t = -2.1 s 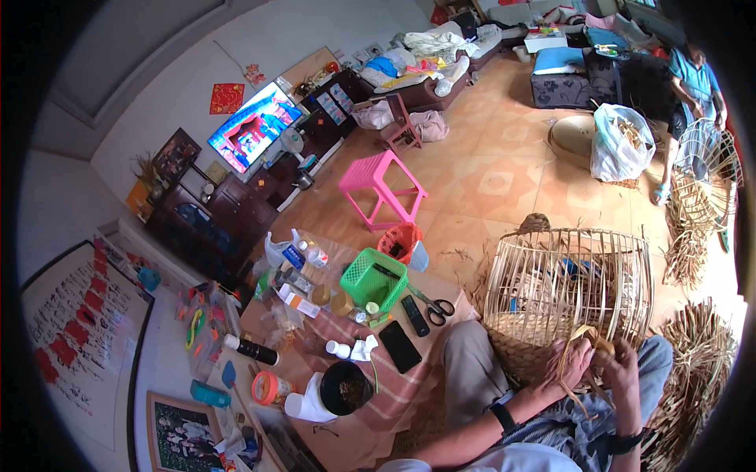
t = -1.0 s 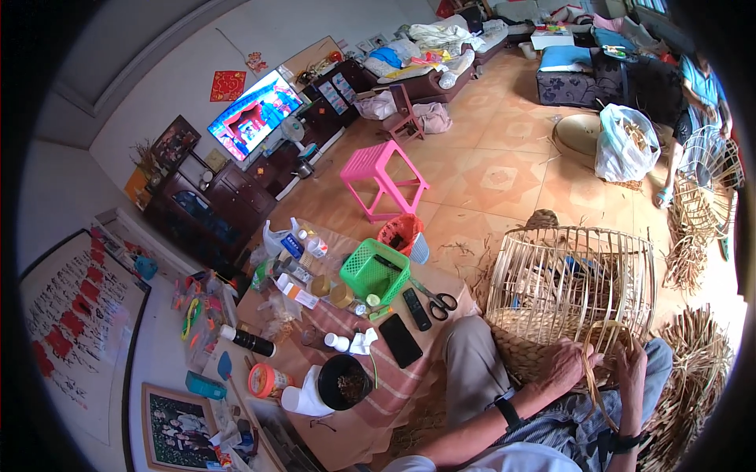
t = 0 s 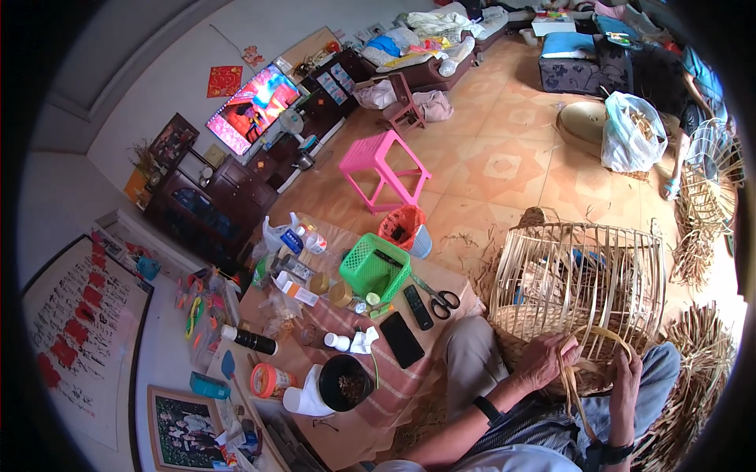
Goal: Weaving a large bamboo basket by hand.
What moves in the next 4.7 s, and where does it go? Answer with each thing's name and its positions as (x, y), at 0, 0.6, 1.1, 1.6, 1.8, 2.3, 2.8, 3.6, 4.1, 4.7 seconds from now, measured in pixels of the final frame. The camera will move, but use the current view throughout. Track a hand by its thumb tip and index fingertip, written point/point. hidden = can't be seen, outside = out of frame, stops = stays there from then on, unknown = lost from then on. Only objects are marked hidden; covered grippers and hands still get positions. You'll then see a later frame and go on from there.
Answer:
large bamboo basket: (576, 299) (578, 300) (578, 299) (577, 301) (577, 301) (575, 300) (580, 301) (587, 291) (588, 290) (594, 296)
flat dried straw strip: (604, 332) (601, 335) (600, 340) (609, 347) (618, 351) (628, 390) (615, 388) (585, 406) (583, 411) (613, 402)
long dried straw strip: (579, 405) (580, 413) (581, 410) (584, 413) (586, 414) (591, 429) (577, 425) (539, 444) (540, 448) (573, 442)
left hand: (578, 350)/(571, 347) (574, 356)/(567, 353) (562, 354)/(571, 345) (572, 359)/(571, 352) (575, 356)/(568, 353) (573, 351)/(573, 348) (553, 342)/(555, 338) (522, 325)/(521, 320) (525, 327)/(522, 320) (540, 334)/(540, 331)
right hand: (620, 350)/(612, 355) (616, 355)/(617, 350) (641, 359)/(629, 366) (651, 370)/(643, 371) (663, 370)/(655, 372) (689, 413)/(686, 409) (615, 445)/(611, 444) (590, 442)/(592, 443) (599, 441)/(601, 440) outside

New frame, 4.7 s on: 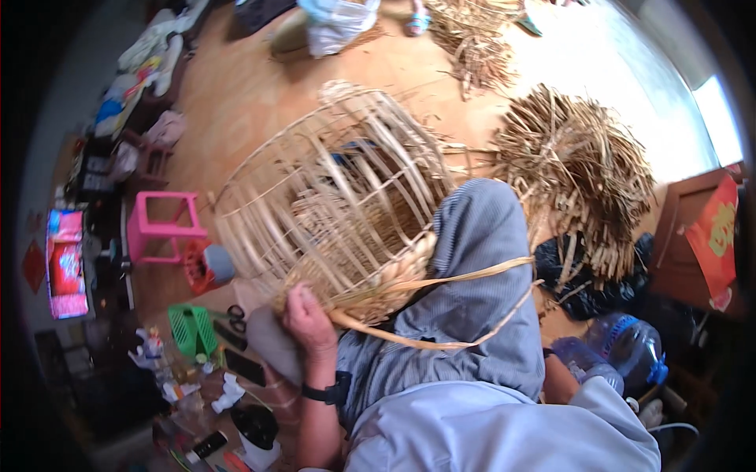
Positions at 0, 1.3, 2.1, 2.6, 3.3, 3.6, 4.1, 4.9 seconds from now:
large bamboo basket: (337, 206) (307, 234) (302, 236) (299, 236) (308, 231) stops
flat dried straw strip: (461, 277) (454, 282) (477, 286) hidden hidden hidden (489, 279) (494, 284)
thick pale straw strip: hidden (370, 307) (339, 239) (303, 232) (292, 241) (300, 229) (325, 246) (357, 267)
left hand: (304, 291)/(306, 285) (346, 313)/(337, 292) (345, 291)/(339, 291) (356, 282)/(354, 270) (361, 273)/(363, 272) (363, 272)/(359, 270) (366, 273)/(361, 272) (362, 282)/(358, 273)
right hand: (515, 331)/(513, 329) (370, 322)/(369, 334) (338, 286)/(335, 270) (329, 266)/(324, 263) (343, 265)/(334, 261) (352, 253)/(342, 243) (370, 269)/(371, 246) (367, 289)/(369, 262)

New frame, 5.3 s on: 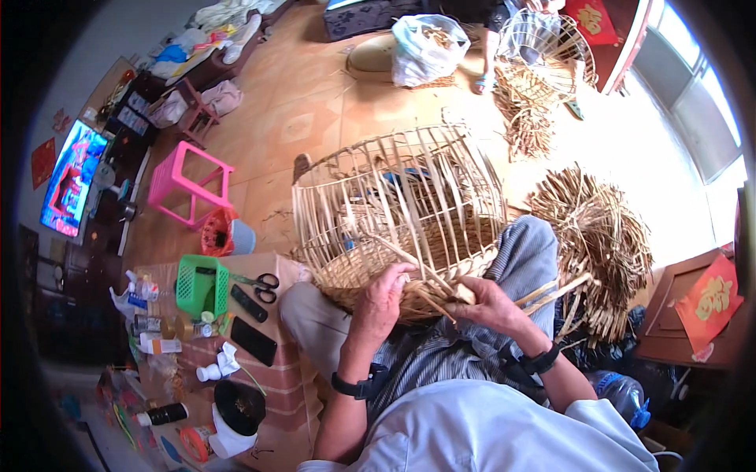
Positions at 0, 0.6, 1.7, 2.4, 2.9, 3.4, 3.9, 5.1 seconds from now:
flat dried straw strip: (532, 296) (493, 267) (511, 263) (512, 262) (513, 260) (523, 265) (545, 243) (514, 256)
long dried straw strip: (553, 295) (497, 306) (531, 300) (533, 298) (541, 296) (543, 294) hidden (540, 299)
thick pale straw strip: (443, 283) (442, 303) (527, 316) (524, 310) (529, 300) (534, 280) (472, 274) (513, 271)
left hand: (404, 277)/(411, 269) (399, 287)/(401, 273) (413, 278)/(416, 259) (416, 280)/(413, 273) (419, 282)/(420, 272) (418, 275)/(419, 263) (417, 281)/(422, 254) (428, 291)/(425, 270)
right hand: (454, 297)/(455, 293) (625, 239)/(603, 221) (433, 267)/(434, 261) (429, 286)/(438, 271) (451, 288)/(453, 272) (471, 282)/(469, 276) (488, 286)/(492, 270) (437, 277)/(429, 297)

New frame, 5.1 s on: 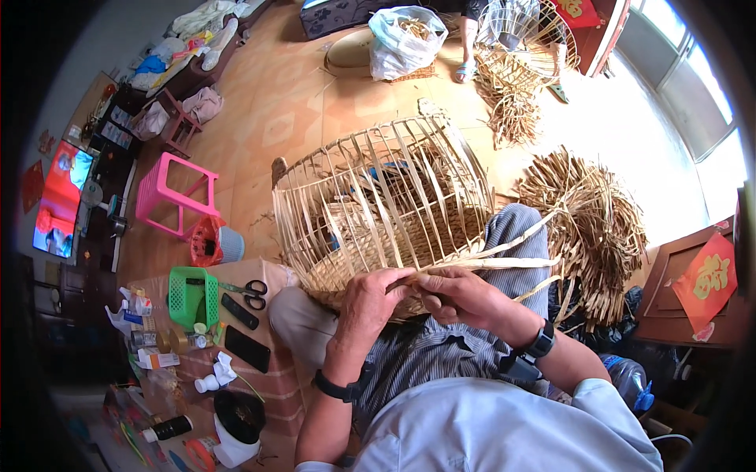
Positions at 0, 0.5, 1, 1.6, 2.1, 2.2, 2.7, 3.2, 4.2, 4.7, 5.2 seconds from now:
large bamboo basket: (382, 214) (381, 219) (367, 220) (371, 220) (368, 221) (368, 220) (371, 218) (373, 218) (373, 219) (372, 220) (398, 205)
flat dried straw strip: (502, 248) (533, 229) (524, 239) (526, 236) (521, 241) (522, 240) (525, 241) (528, 237) (475, 273) (490, 266) (477, 273)
long dried straw strip: (532, 290) (550, 175) (471, 214) (464, 228) (464, 229) (467, 226) (443, 278) (440, 278) (468, 237) (470, 247) (505, 271)
thick pale straw strip: (502, 263) (448, 268) (529, 265) (524, 263) (521, 267) (523, 268) (533, 276) (541, 285) (475, 294) (485, 294) (491, 298)
left hand: (415, 288)/(411, 268) (411, 276)/(401, 265) (427, 284)/(412, 252) (430, 274)/(418, 252) (424, 277)/(420, 262) (427, 279)/(422, 262) (425, 273)/(419, 263) (427, 264)/(420, 266) (430, 262)/(419, 268) (429, 262)/(419, 267) (388, 271)/(389, 265)
right hand: (423, 275)/(416, 296) (472, 270)/(464, 259) (423, 248)/(426, 243) (432, 252)/(423, 241) (430, 251)/(428, 234) (439, 257)/(445, 237) (452, 256)/(462, 243) (447, 255)/(455, 240) (509, 235)/(502, 243) (565, 239)/(556, 242) (549, 291)/(545, 296)

